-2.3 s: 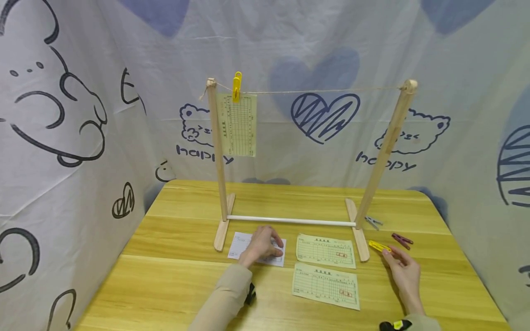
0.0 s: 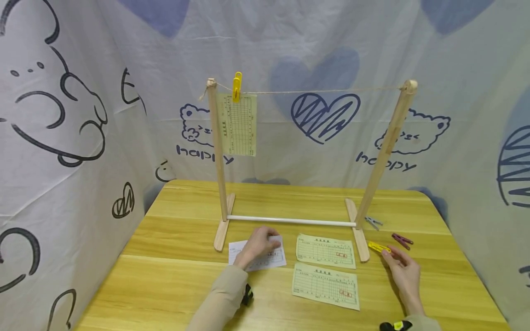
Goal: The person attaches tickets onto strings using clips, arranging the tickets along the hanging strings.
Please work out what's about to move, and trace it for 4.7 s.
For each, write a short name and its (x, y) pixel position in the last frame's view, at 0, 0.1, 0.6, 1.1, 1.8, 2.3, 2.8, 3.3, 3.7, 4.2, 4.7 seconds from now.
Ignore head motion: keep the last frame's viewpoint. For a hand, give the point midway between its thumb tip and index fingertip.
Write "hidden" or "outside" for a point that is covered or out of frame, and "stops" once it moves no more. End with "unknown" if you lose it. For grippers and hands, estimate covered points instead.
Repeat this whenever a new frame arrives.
white paper ticket: (258, 254) (258, 254) (257, 254) (260, 250) (268, 237) (269, 232) (271, 221) (274, 214) (277, 209) (278, 201) (279, 193)
yellow plastic clip: (378, 247) (378, 247) (379, 249) (381, 247) (385, 235) (380, 220) (372, 202) (358, 187) (345, 178) (335, 168) (331, 157)
left hand: (278, 236) (278, 235) (275, 232) (274, 224) (272, 213) (270, 208) (269, 200) (268, 192) (268, 183) (266, 176) (264, 168)
right hand: (378, 243) (378, 243) (380, 243) (382, 240) (385, 227) (381, 215) (373, 198) (360, 183) (346, 173) (335, 162) (331, 152)

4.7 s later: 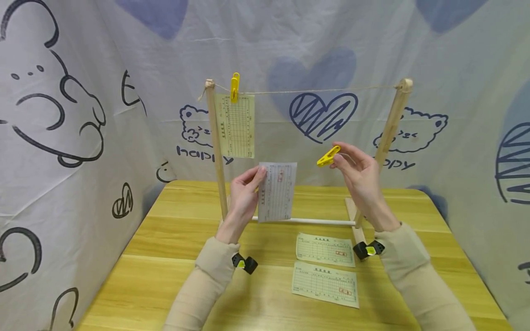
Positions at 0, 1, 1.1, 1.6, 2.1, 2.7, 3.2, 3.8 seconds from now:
white paper ticket: (277, 192) (279, 177) (279, 175) (277, 168) (278, 161) (280, 158) (280, 150) (280, 145)
yellow plastic clip: (329, 156) (315, 133) (313, 129) (306, 118) (301, 109) (297, 104) (294, 97) (289, 87)
left hand: (263, 168) (264, 152) (264, 150) (262, 142) (262, 136) (264, 132) (264, 125) (264, 120)
right hand: (328, 151) (313, 129) (312, 126) (304, 112) (298, 104) (295, 99) (293, 92) (286, 84)

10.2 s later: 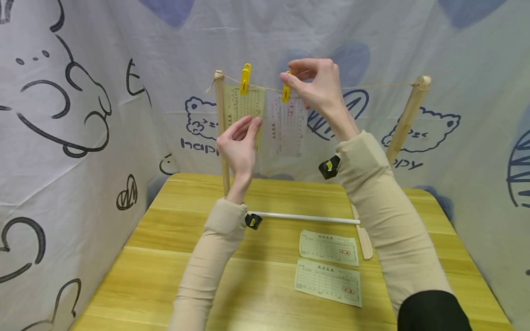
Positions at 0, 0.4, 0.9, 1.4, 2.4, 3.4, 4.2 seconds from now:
left hand: (256, 120) (253, 122) (253, 124) (257, 132) (270, 161) (282, 195) (298, 221)
right hand: (282, 75) (281, 78) (283, 79) (288, 80) (308, 105) (331, 169) (359, 214)

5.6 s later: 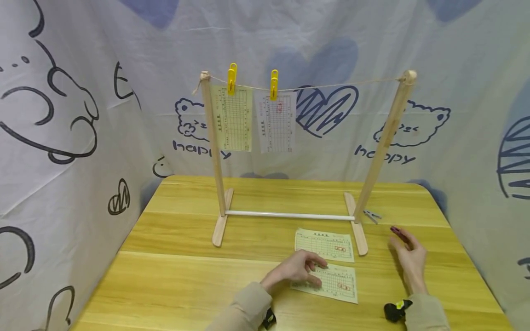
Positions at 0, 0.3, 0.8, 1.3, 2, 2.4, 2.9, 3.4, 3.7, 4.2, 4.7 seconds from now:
pale yellow paper ticket: (325, 280) (319, 278) (306, 275) stops
left hand: (319, 270) (314, 268) (302, 263) (313, 258) (321, 264) (318, 263) stops

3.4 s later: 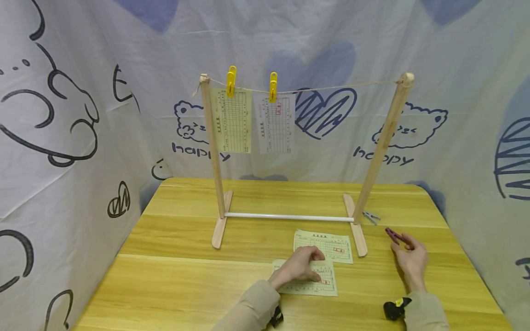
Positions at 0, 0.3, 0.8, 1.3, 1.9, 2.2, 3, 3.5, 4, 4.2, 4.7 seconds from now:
pale yellow paper ticket: (305, 278) (305, 278) (305, 278) (305, 278) (305, 278) (306, 280) (304, 276) (303, 267) (308, 259) (310, 254) (310, 247)
maroon plastic clip: (394, 236) (394, 236) (394, 237) (393, 238) (393, 238) (394, 238) (397, 237) (392, 231) (393, 226) (391, 223) (388, 215)
left hand: (317, 265) (317, 265) (317, 267) (316, 267) (316, 265) (316, 263) (310, 251) (306, 240) (303, 231) (303, 229) (300, 222)
right hand: (389, 236) (389, 236) (388, 237) (388, 236) (387, 238) (388, 236) (395, 231) (391, 225) (394, 218) (393, 215) (389, 207)

